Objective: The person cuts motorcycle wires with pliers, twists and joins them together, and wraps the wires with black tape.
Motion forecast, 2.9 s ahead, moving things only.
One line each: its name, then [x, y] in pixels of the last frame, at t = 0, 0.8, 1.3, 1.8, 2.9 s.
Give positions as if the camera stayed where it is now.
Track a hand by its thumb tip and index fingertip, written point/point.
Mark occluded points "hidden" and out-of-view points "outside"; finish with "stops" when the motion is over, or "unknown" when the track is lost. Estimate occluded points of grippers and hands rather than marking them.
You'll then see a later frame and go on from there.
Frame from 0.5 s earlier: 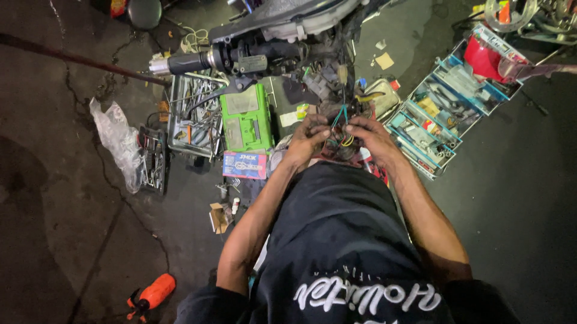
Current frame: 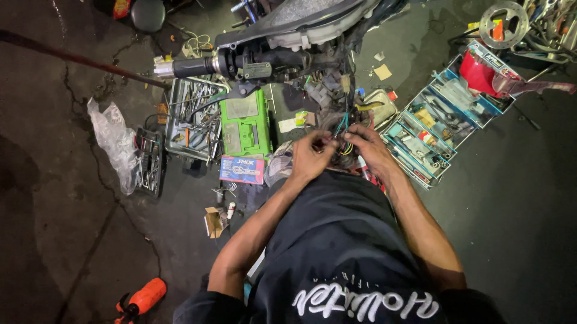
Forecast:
black tape roll: hidden hidden hidden [359, 131] [343, 144]
left hand: [334, 144]/[331, 136] [319, 135]/[325, 132] [334, 143]/[333, 135] [328, 140]/[328, 136] [332, 144]/[328, 138]
right hand: [343, 133]/[345, 131] [336, 142]/[342, 134] [335, 136]/[340, 130] [343, 132]/[350, 120] [343, 147]/[339, 134]

